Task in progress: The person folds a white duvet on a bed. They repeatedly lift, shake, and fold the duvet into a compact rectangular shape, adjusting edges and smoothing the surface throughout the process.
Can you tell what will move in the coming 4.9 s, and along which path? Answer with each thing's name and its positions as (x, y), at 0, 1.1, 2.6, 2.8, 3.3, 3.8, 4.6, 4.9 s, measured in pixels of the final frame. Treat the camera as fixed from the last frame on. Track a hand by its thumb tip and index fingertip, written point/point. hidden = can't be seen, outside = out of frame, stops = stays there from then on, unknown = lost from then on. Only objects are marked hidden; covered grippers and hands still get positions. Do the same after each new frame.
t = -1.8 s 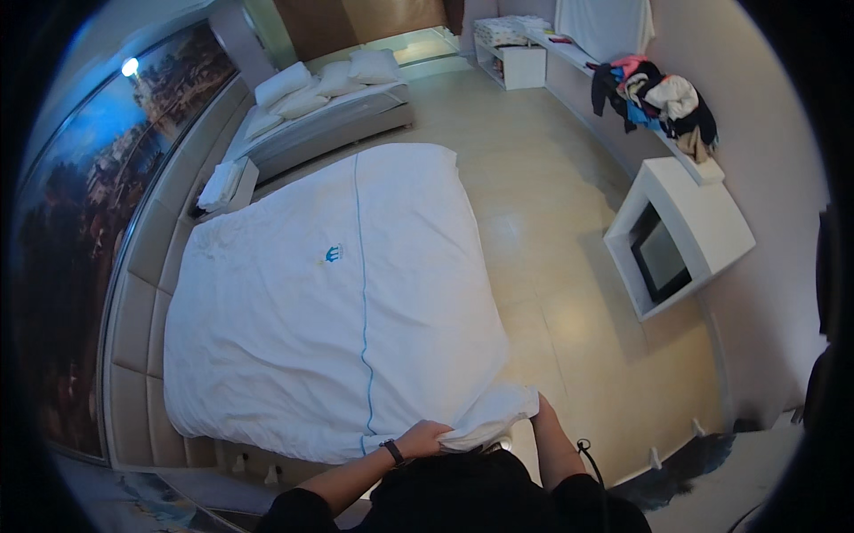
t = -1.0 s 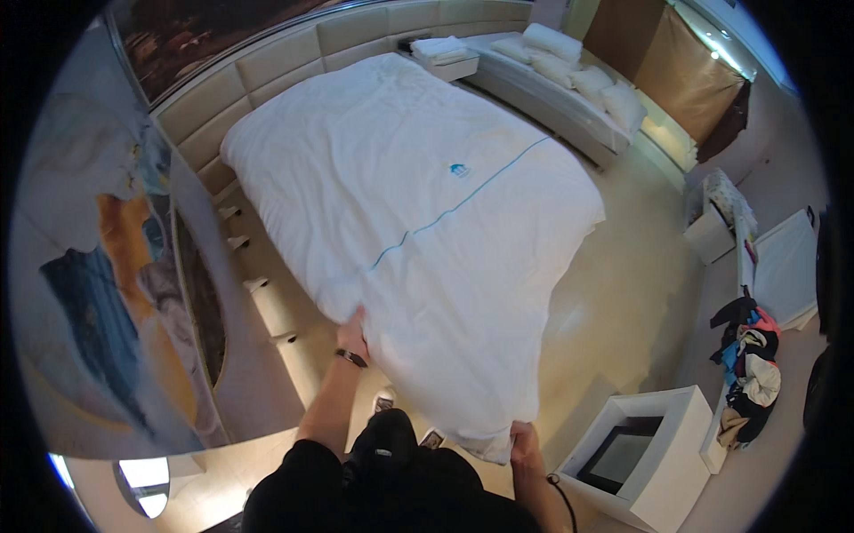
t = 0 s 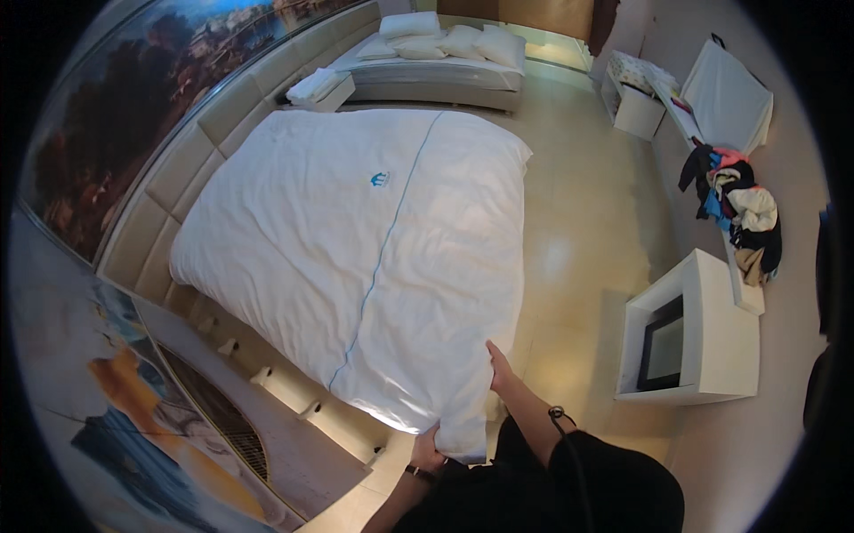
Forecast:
white duvet with blue stripe: (374, 240) (415, 213) (393, 171) (408, 158) (440, 134) (425, 124) (432, 100) (438, 104)
left hand: (443, 427)/(448, 418) (494, 397)/(456, 384) (496, 279)/(493, 276) (507, 247)/(486, 244) (518, 187)/(514, 184) (525, 138)/(510, 126) (514, 123)/(510, 123) (526, 143)/(522, 144)
right hand: (489, 341)/(473, 344) (494, 356)/(497, 359) (505, 198)/(496, 201) (509, 182)/(504, 185) (520, 181)/(516, 185) (514, 130)/(511, 131) (504, 102)/(500, 107) (514, 101)/(513, 104)

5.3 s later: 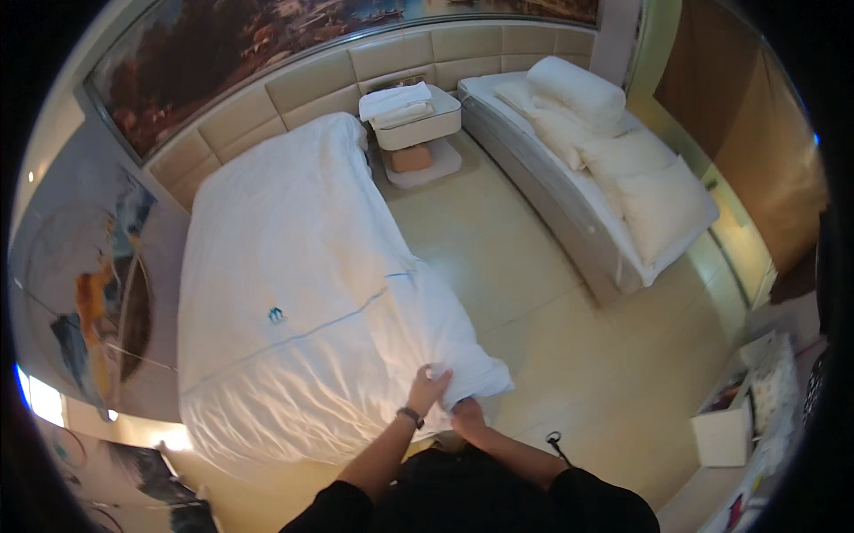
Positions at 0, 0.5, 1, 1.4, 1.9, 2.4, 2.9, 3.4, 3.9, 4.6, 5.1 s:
white duvet with blue stripe: (300, 306) (283, 301) (313, 262) (335, 234) (320, 226) (300, 240) (312, 213) (317, 193) (308, 223) (322, 262) (326, 262)
left hand: (440, 378)/(425, 373) (434, 386)/(431, 372) (439, 340)/(429, 339) (424, 275)/(417, 290) (430, 284)/(426, 285) (415, 246)/(412, 257) (378, 249)/(379, 253) (408, 241)/(401, 253) (434, 256)/(433, 262) (412, 261)/(392, 258) (397, 265)/(392, 264)
right hand: (447, 413)/(448, 401) (454, 334)/(459, 323) (450, 306)/(452, 309) (469, 307)/(480, 309) (441, 260)/(447, 266) (421, 234)/(423, 234) (423, 230)/(432, 231) (433, 243)/(435, 246) (454, 245)/(456, 244) (432, 246)/(433, 239) (403, 233)/(406, 233)

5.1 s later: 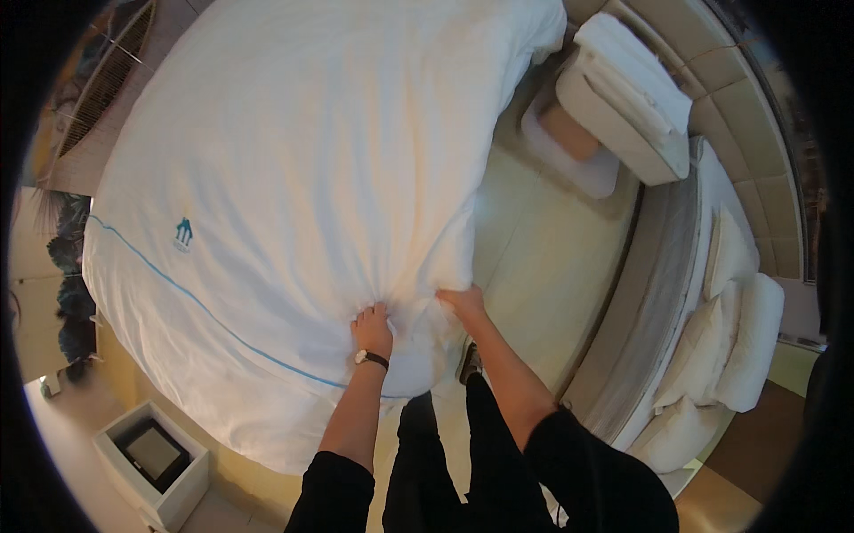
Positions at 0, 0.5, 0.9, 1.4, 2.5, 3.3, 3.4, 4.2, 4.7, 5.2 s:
white duvet with blue stripe: (300, 213) (265, 159) (296, 87) (421, 9) outside outside outside outside (346, 81) (280, 166)
left hand: (386, 317)/(383, 310) (373, 323)/(365, 328) (473, 278)/(463, 253) (531, 235)/(511, 193) (566, 77)/(557, 65) (562, 105)/(551, 105) (561, 103)/(551, 104) (559, 111)/(548, 114) (569, 130)/(567, 130) (488, 293)/(487, 290)
right hand: (439, 291)/(449, 282) (487, 302)/(491, 287) (465, 321)/(469, 289) (528, 126)/(530, 131) (580, 65)/(564, 69) outside outside (614, 11)/(614, 6) (573, 123)/(552, 121) (484, 185)/(477, 183)

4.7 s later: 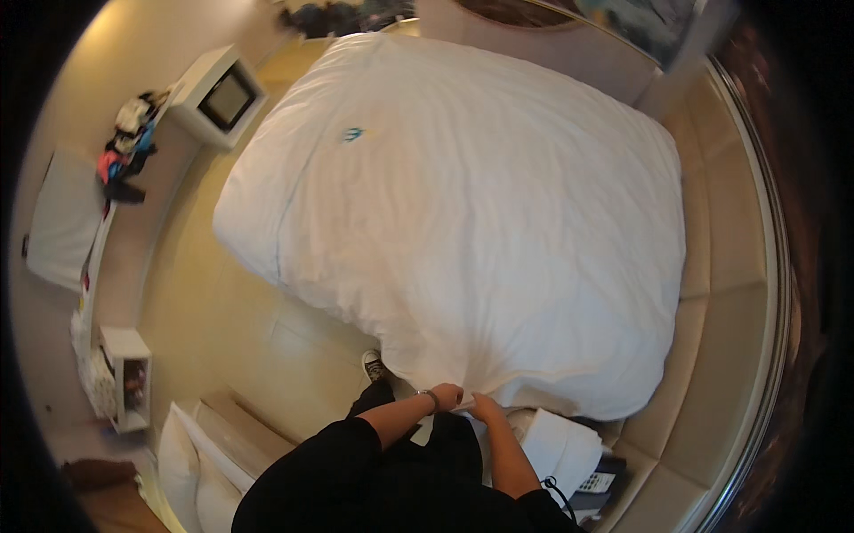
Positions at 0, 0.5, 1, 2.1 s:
white duvet with blue stripe: (460, 220) (396, 191) (334, 170) (324, 146)
left hand: (453, 403)/(456, 403) (322, 342)/(325, 342) (240, 284)/(241, 285) (199, 207)/(206, 216)
right hand: (466, 409)/(470, 393) (402, 339)/(407, 335) (290, 253)/(298, 229) (233, 242)/(239, 261)

